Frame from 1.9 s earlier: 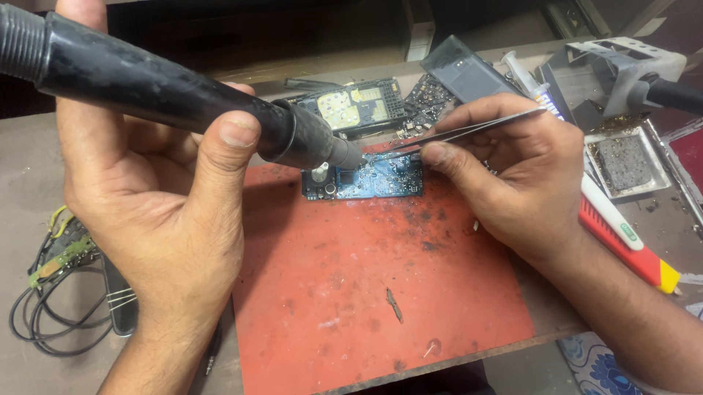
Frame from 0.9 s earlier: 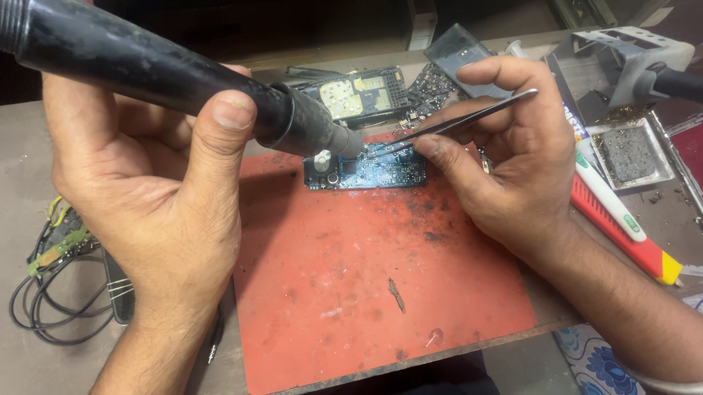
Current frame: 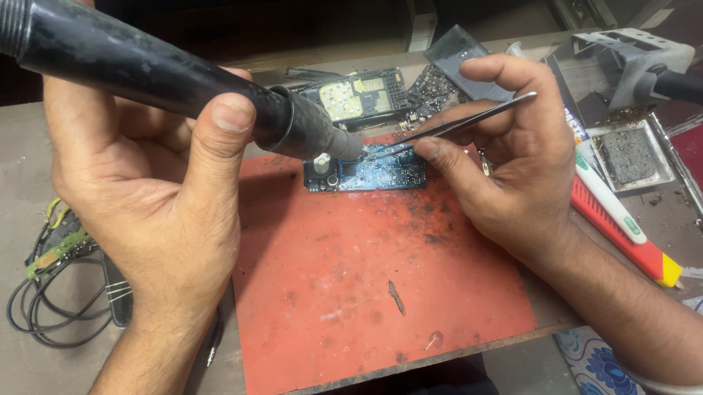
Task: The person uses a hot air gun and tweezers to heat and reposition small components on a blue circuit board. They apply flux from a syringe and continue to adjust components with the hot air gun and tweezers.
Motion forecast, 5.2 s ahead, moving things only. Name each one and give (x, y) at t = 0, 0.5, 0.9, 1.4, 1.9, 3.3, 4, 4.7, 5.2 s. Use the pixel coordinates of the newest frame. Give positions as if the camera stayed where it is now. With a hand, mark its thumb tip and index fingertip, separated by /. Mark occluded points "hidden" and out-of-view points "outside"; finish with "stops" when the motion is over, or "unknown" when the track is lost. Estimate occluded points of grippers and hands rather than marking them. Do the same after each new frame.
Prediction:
left hand: (239, 108)/(111, 34) (241, 110)/(108, 28) (254, 107)/(113, 25) (250, 104)/(103, 20) (245, 103)/(120, 18) (232, 107)/(138, 50) (239, 107)/(97, 21) (239, 102)/(95, 20) (242, 109)/(100, 22)
right hand: (433, 139)/(472, 71) (432, 135)/(480, 62) (437, 133)/(487, 60) (437, 132)/(488, 56) (438, 136)/(486, 61) (428, 144)/(473, 64) stops

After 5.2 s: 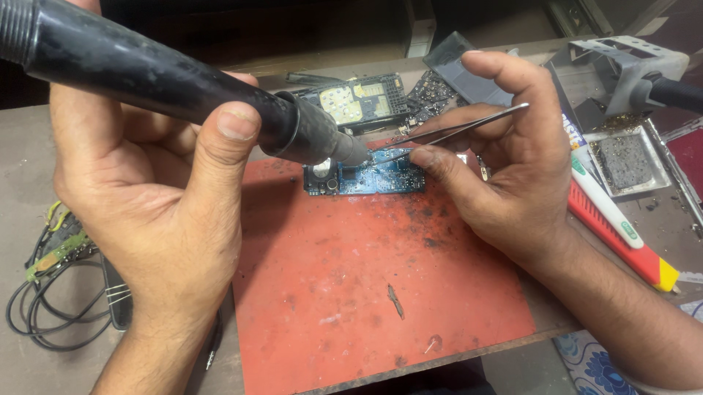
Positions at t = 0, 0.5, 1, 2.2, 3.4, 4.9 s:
right hand: (428, 153)/(474, 65) (434, 146)/(469, 92) (429, 149)/(449, 123) (431, 148)/(451, 122) (426, 148)/(444, 123) (426, 147)/(443, 121)

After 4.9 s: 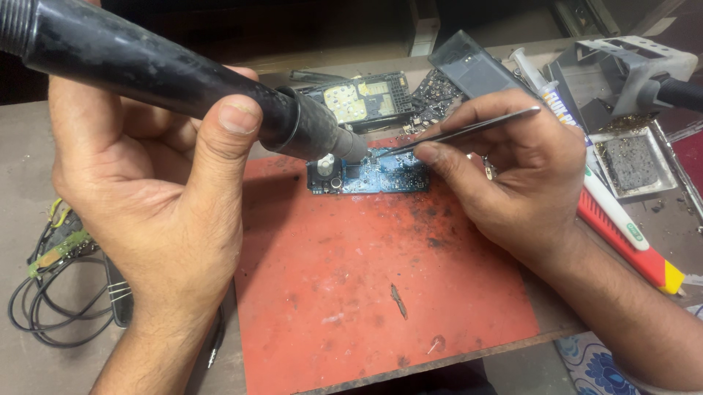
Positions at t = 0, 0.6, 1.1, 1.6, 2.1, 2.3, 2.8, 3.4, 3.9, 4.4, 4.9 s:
left hand: (243, 107)/(120, 30) (243, 100)/(119, 29) (243, 105)/(131, 36) (248, 108)/(141, 38) (248, 106)/(155, 53) (247, 105)/(158, 54) (245, 103)/(143, 42) (244, 104)/(137, 38) (244, 98)/(118, 27) (246, 104)/(119, 27) (243, 106)/(136, 37)
right hand: (431, 147)/(448, 121) (430, 148)/(447, 123) (425, 156)/(445, 130) (427, 154)/(444, 126) (423, 153)/(439, 126) (421, 153)/(438, 132) (424, 152)/(442, 129) (429, 147)/(447, 123) (428, 150)/(445, 124) stops

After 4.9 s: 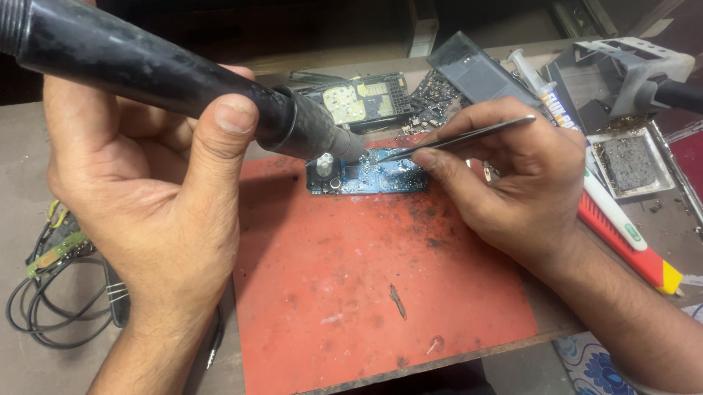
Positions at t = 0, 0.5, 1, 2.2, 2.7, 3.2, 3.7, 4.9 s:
left hand: (240, 106)/(131, 37) (240, 106)/(128, 36) (239, 108)/(139, 46) (242, 106)/(115, 24) (238, 107)/(116, 30) (239, 106)/(115, 31) (239, 106)/(130, 38) (241, 105)/(108, 19)
right hand: (429, 151)/(444, 130) (416, 152)/(434, 129) (418, 151)/(437, 127) (417, 155)/(437, 132) (415, 154)/(434, 132) (428, 155)/(445, 134) (418, 154)/(438, 132) (418, 151)/(439, 130)

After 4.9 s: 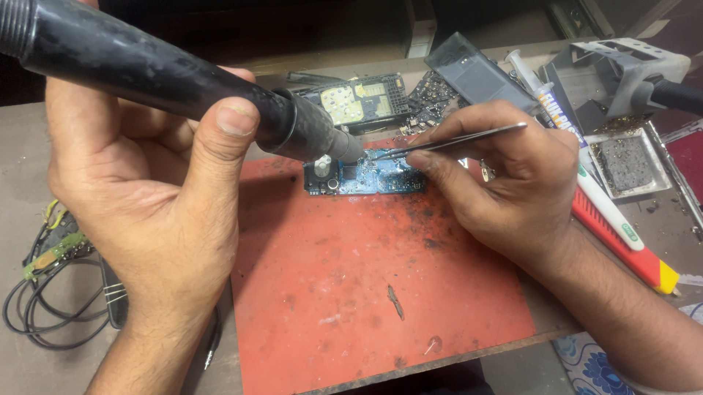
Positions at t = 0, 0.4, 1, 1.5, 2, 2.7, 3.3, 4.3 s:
left hand: (243, 106)/(111, 21) (243, 104)/(114, 22) (240, 109)/(122, 30) (241, 101)/(113, 24) (240, 102)/(113, 25) (242, 108)/(145, 48) (242, 109)/(141, 42) (245, 109)/(135, 38)

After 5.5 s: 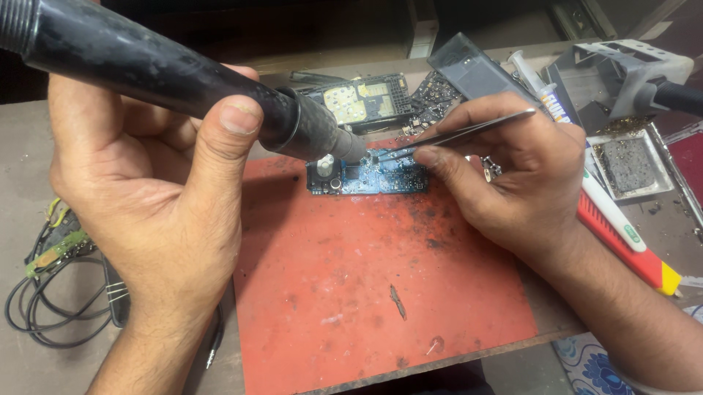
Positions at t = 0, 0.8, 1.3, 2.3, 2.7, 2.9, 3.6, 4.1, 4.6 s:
black hot air gun: (178, 77) (176, 81) (176, 81) (166, 71) stops
metal tweezers: (455, 134) (481, 105) (494, 99) (465, 124) (462, 127) (466, 126) (503, 73) (455, 68) (450, 78)
left hand: (245, 106)/(144, 41) (244, 101)/(108, 21) (244, 101)/(106, 14) (234, 104)/(140, 48) (236, 100)/(142, 49) (236, 101)/(141, 49) (233, 101)/(137, 46) (237, 100)/(140, 44) (239, 100)/(132, 34)
right hand: (428, 146)/(445, 124) (498, 97)/(494, 80) (514, 89)/(495, 88) (429, 136)/(463, 102) (424, 137)/(461, 108) (425, 135)/(463, 105) (456, 101)/(460, 73) (438, 99)/(432, 78) (434, 106)/(428, 87)

